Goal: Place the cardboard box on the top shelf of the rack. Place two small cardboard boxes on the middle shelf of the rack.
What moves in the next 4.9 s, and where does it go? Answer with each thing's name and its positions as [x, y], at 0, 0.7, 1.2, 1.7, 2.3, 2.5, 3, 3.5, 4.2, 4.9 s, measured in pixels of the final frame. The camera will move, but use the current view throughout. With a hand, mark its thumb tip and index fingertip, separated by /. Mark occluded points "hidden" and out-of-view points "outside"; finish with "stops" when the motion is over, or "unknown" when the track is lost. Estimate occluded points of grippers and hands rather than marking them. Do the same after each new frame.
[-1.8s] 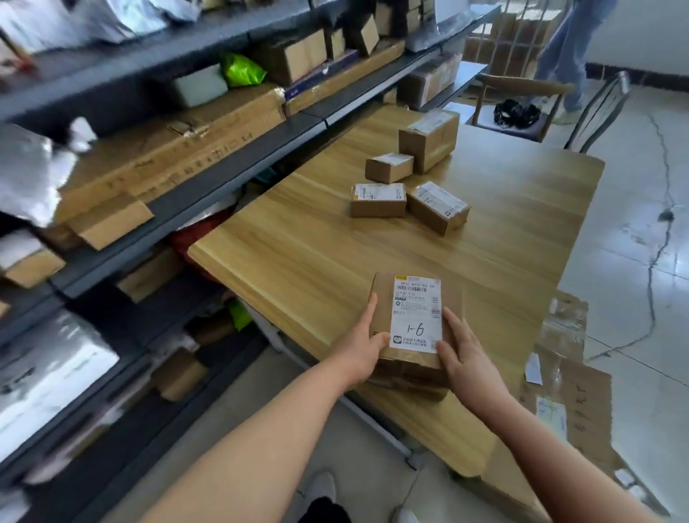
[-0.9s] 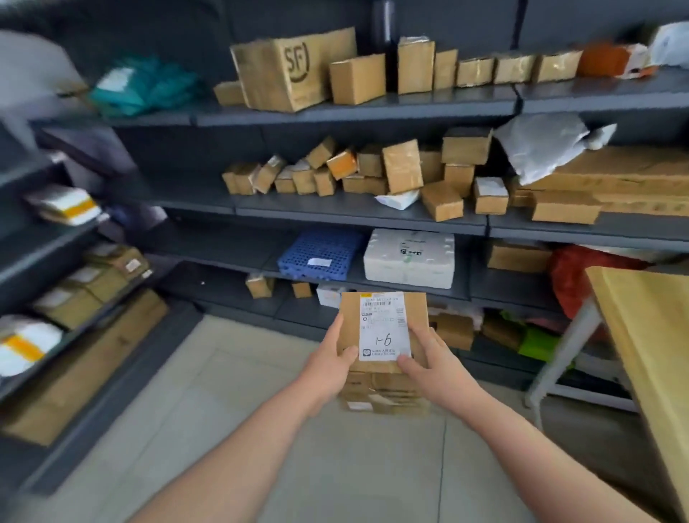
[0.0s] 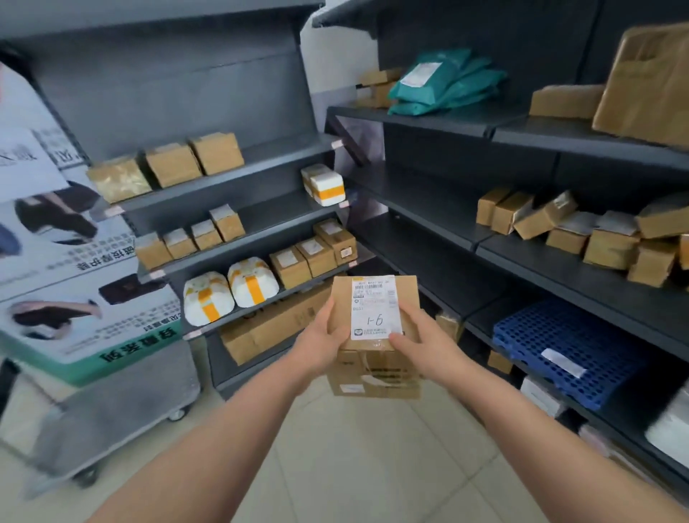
large cardboard box marked 1-6: [374, 334] [332, 237] [288, 161] [268, 133] [263, 133] [265, 130] [263, 133] [263, 133] hidden hidden
left hand: [348, 318]/[328, 290] [314, 222]/[296, 208] [272, 145]/[256, 135] [259, 127]/[251, 112] [248, 130]/[246, 111] [252, 127]/[246, 101] [295, 148]/[300, 130] [371, 213]/[386, 202] outside unknown
right hand: [391, 330]/[396, 291] [344, 227]/[343, 200] [294, 151]/[298, 133] [280, 120]/[269, 107] [279, 126]/[264, 109] [280, 127]/[267, 101] [317, 153]/[319, 141] [400, 220]/[413, 216] outside unknown

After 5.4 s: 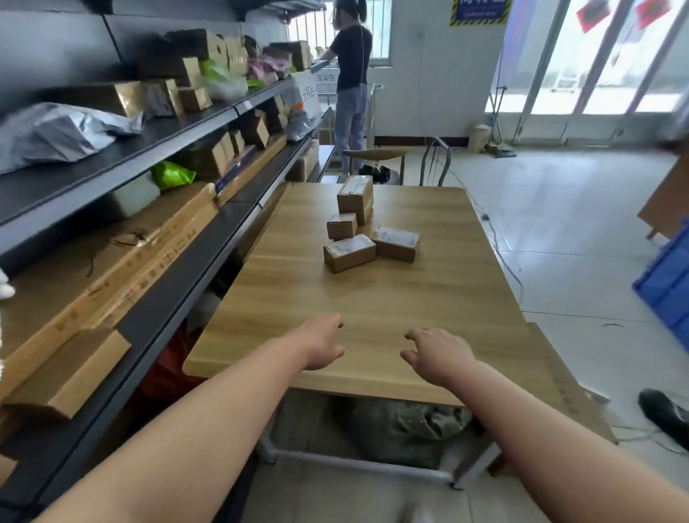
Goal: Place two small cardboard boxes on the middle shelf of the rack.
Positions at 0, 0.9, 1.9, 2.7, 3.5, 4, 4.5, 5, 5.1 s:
small flat labeled cardboard box: [350, 252] [350, 252] [352, 270] [357, 302] [341, 308] [332, 308] [328, 308] [318, 383] [303, 409]
small flat labeled cardboard box: [395, 244] [395, 244] [393, 240] [384, 287] [388, 316] [375, 305] [372, 301] [361, 351] [348, 368]
left hand: [345, 346]/[343, 318] [349, 254]/[338, 246] [334, 277]/[339, 254] [340, 285]/[365, 273] [365, 322]/[344, 310] [349, 329]/[332, 304] [344, 331]/[326, 305] [348, 401]/[302, 387] [340, 428]/[292, 422]
right hand: [400, 346]/[405, 330] [400, 251]/[404, 241] [398, 248]/[388, 228] [378, 293]/[377, 271] [391, 340]/[382, 312] [374, 325]/[369, 295] [371, 326]/[365, 291] [384, 373]/[362, 335] [375, 392]/[349, 346]

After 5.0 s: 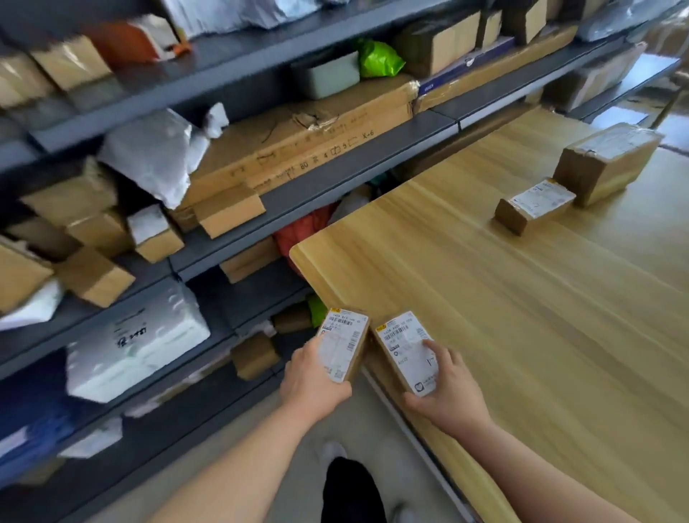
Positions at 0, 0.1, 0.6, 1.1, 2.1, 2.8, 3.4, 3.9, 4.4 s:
small flat labeled cardboard box: [340, 345] [305, 356] outside outside hidden hidden hidden hidden hidden
small flat labeled cardboard box: [407, 353] [376, 357] [114, 511] outside outside hidden hidden hidden hidden
left hand: [348, 385]/[327, 337] [316, 398]/[292, 356] outside outside unknown
right hand: [404, 395]/[422, 339] [375, 402]/[394, 339] outside/[141, 454] outside outside unknown

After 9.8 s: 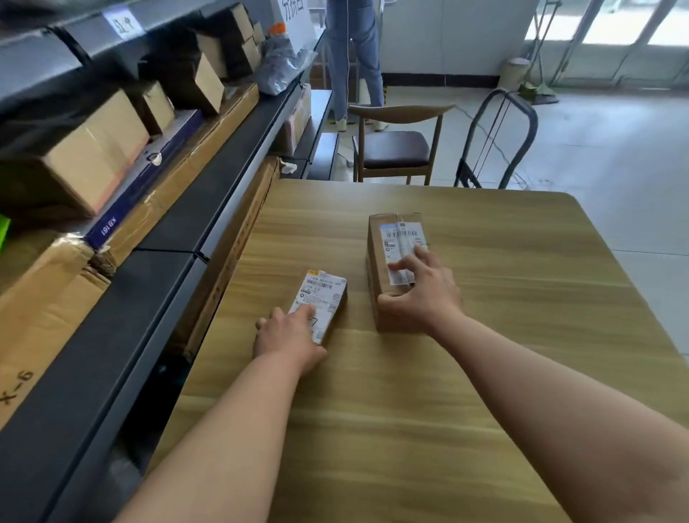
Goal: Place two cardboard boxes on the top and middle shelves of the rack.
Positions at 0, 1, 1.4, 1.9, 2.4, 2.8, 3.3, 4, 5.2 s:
small cardboard box marked 1-7: [318, 306] outside outside outside outside outside hidden hidden hidden
medium taped cardboard box: [398, 270] outside outside outside outside outside hidden hidden hidden
left hand: [321, 348]/[310, 305] outside outside outside outside outside unknown
right hand: [379, 300]/[388, 267] outside outside outside outside outside unknown

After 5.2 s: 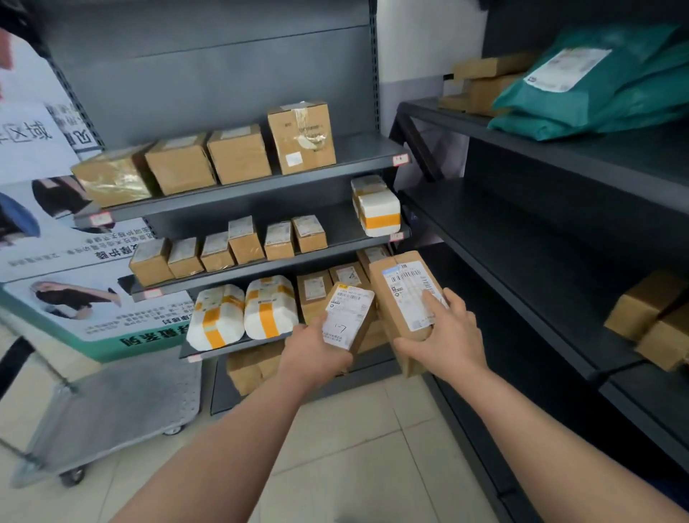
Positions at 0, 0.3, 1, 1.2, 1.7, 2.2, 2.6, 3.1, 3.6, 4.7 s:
small cardboard box marked 1-7: [347, 317] [338, 264] [347, 227] [346, 229] stops
medium taped cardboard box: [409, 307] [380, 248] [392, 210] [395, 208] [386, 208] [374, 169] [373, 129] [367, 116] [365, 116] [345, 111]
left hand: [350, 360]/[322, 309] [334, 286]/[316, 250] [358, 230]/[340, 213] [361, 224]/[342, 216] [341, 223]/[341, 216] [340, 179]/[343, 164] [347, 141]/[350, 124] [340, 118]/[335, 92] [311, 130]/[309, 91] [283, 186]/[288, 148]
right hand: [394, 338]/[427, 287] [369, 273]/[399, 238] [385, 235]/[407, 208] [388, 233]/[409, 207] [379, 232]/[404, 205] [366, 193]/[397, 160] [363, 145]/[391, 116] [369, 118]/[386, 89] [362, 129]/[354, 104] [322, 150]/[312, 135]

